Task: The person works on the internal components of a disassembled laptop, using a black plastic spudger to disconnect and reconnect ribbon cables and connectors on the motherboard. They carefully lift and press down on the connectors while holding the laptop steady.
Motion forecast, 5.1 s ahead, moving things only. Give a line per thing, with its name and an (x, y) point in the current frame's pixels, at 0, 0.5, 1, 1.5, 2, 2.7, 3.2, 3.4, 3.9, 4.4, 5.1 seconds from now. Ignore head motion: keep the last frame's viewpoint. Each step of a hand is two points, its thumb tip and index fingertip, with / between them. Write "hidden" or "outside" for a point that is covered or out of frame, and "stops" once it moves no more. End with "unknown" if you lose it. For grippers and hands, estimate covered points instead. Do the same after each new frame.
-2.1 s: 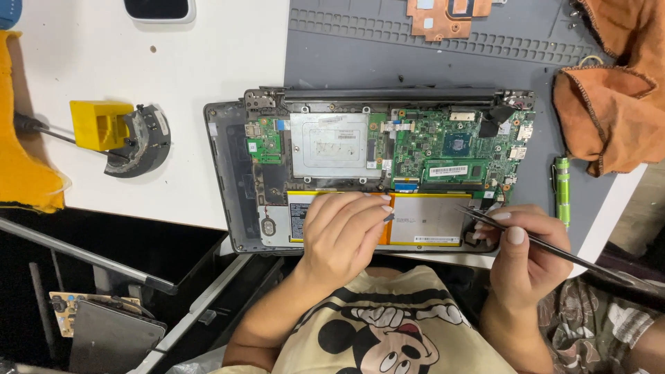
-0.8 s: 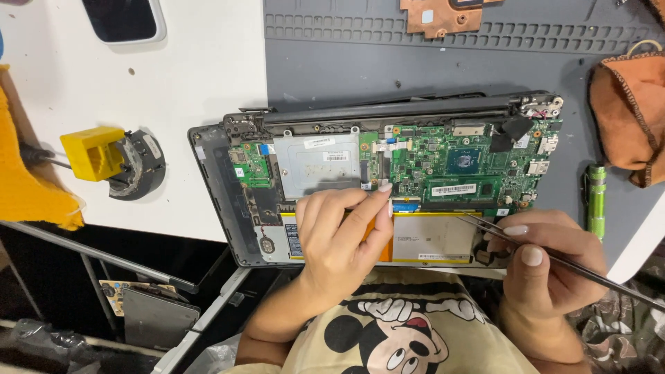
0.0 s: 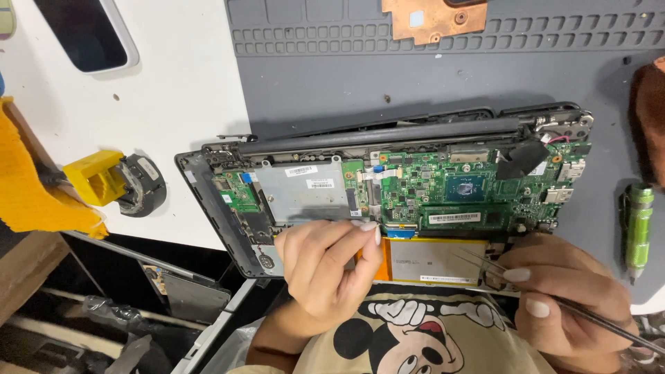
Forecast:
long black metal tweezers: (561, 302) (560, 297) (553, 291) (479, 291) (470, 301) (467, 300) (493, 299) (496, 298) (506, 292) (483, 282) (481, 273)
left hand: (369, 225)/(369, 230) (386, 222)/(382, 224) (362, 230)/(358, 234) (358, 225)/(346, 220) (350, 235)/(347, 220) (331, 273)/(336, 253) (345, 240)/(348, 250) (348, 234)/(351, 243) (366, 240)/(367, 229) (367, 240)/(364, 225) (355, 233)/(353, 234)
right hand: (535, 293)/(524, 274) (538, 291)/(521, 276) (542, 287)/(526, 272) (477, 308)/(487, 281) (449, 303)/(472, 281) (430, 276)/(440, 258) (452, 267)/(456, 255) (445, 262)/(448, 251) (440, 262)/(438, 248) (434, 262)/(428, 244) (437, 256)/(434, 242)

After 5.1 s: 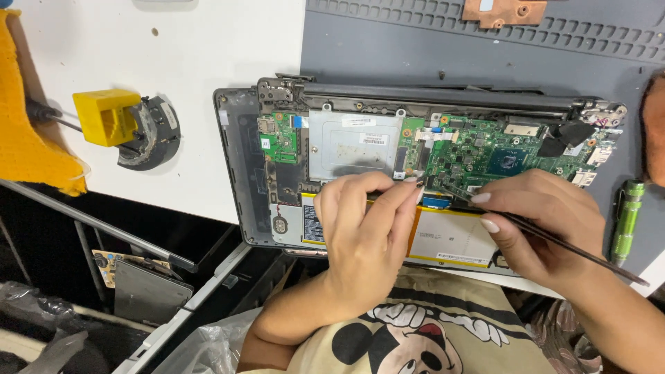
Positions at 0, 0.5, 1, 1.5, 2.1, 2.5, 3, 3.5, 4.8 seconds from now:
long black metal tweezers: (535, 231) (546, 179) (509, 152) (479, 134) (468, 134) (459, 132) (496, 188) (484, 170) (491, 151)
left hand: (411, 190)/(412, 188) (411, 191)/(413, 188) (405, 194)/(414, 188) (403, 195)/(411, 191) (406, 194)/(410, 194) (404, 201)/(412, 195) (398, 198)/(408, 193) (402, 197)/(410, 193) (405, 195)/(413, 195)
right hand: (491, 216)/(485, 205) (481, 199)/(469, 176) (469, 175)/(445, 173) (450, 166)/(435, 169) (448, 160)/(433, 169) (438, 160)/(428, 169) (454, 197)/(438, 204) (451, 189)/(433, 191) (451, 174)/(439, 176)

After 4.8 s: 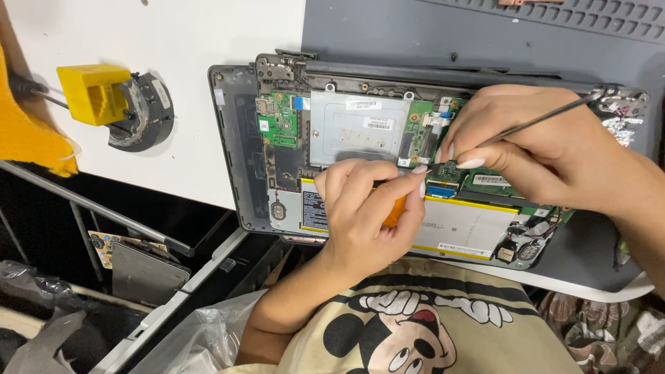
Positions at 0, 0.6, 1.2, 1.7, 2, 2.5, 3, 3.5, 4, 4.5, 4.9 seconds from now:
long black metal tweezers: (511, 131) (507, 129) (507, 156) (506, 146) (505, 144) (509, 134) (505, 133) (507, 133) (494, 143) (486, 137) (505, 132)
right hand: (466, 155)/(452, 157) (463, 153)/(449, 158) (474, 159)/(453, 179) (461, 169)/(446, 171) (458, 165)/(446, 170) (464, 156)/(449, 157) (461, 156)/(445, 157) (470, 159)/(458, 164) (461, 167)/(446, 171) (460, 162)/(446, 170) (469, 159)/(448, 162)

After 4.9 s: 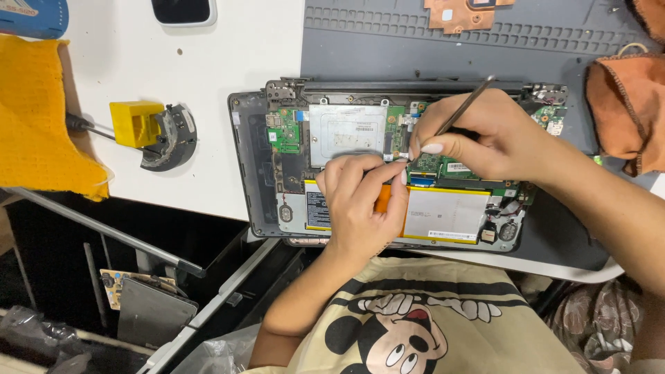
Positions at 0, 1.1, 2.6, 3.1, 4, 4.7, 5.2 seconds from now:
long black metal tweezers: (452, 121) (626, 268) (581, 219) (591, 228) (598, 225) (591, 232) (582, 236)
left hand: (398, 169)/(404, 166) (423, 225)/(430, 220) (331, 142)/(388, 105) (353, 178)/(352, 186) (367, 163)/(382, 145) (415, 142)/(413, 120) (420, 132)/(434, 111)
right hand: (427, 142)/(416, 151) (610, 260)/(591, 252) (565, 221)/(562, 215) (579, 230)/(562, 223) (583, 223)/(565, 221) (578, 229)/(559, 229) (571, 232)/(555, 228)

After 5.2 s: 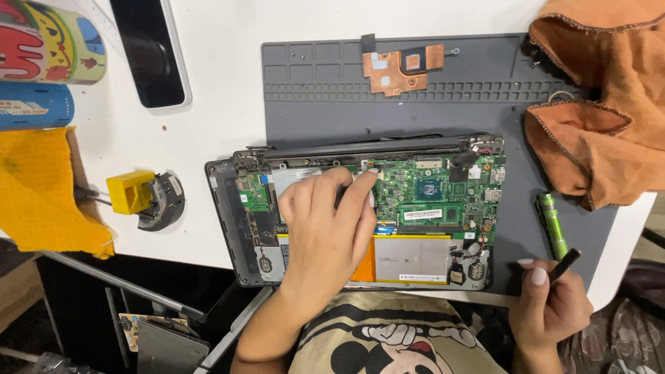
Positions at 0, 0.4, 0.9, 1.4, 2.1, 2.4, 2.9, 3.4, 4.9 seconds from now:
long black metal tweezers: (555, 273) (555, 276) (553, 277) (553, 279) (553, 280) (552, 281) (553, 280) (551, 282) (547, 284)
thin black cable: (412, 135) (412, 135) (412, 135) (412, 135) (412, 135) (412, 135) (412, 135) (412, 135) (462, 135)
left hand: (364, 195)/(372, 177) (405, 198)/(404, 174) (411, 181)/(411, 157) (406, 156)/(413, 150) (405, 164)/(410, 165) (392, 169)/(406, 165) (417, 167)/(419, 159) (412, 144)/(422, 154) (460, 154)/(482, 140)
right hand: (543, 269)/(530, 264) (545, 274)/(531, 269) (543, 274)/(529, 271) (543, 275)/(528, 272) (542, 275)/(528, 271) (542, 275)/(529, 274) (541, 275)/(528, 272) (541, 277)/(526, 277) (538, 279)/(521, 275)

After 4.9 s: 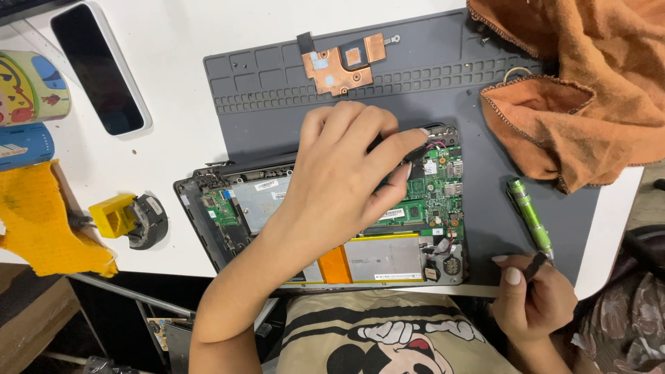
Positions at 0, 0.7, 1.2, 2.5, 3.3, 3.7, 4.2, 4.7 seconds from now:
long black metal tweezers: (530, 272) (530, 271) (531, 264) (566, 195) (551, 130) (569, 128) (541, 147) (533, 150)
thin black cable: (416, 128) hidden hidden (288, 157) (381, 135) (406, 133) (402, 129) (391, 128)
left hand: (401, 153)/(417, 139) (397, 161)/(398, 166) (408, 155)/(408, 155) (266, 152)/(277, 132) (361, 148)/(364, 137) (397, 155)/(403, 150) (395, 154)/(395, 159) (389, 157)/(386, 160)
right hand: (519, 268)/(505, 263) (519, 268)/(506, 262) (522, 263)/(511, 263) (598, 178)/(545, 187) (534, 128)/(502, 141) (538, 133)/(504, 144) (495, 153)/(478, 144) (494, 152)/(477, 143)

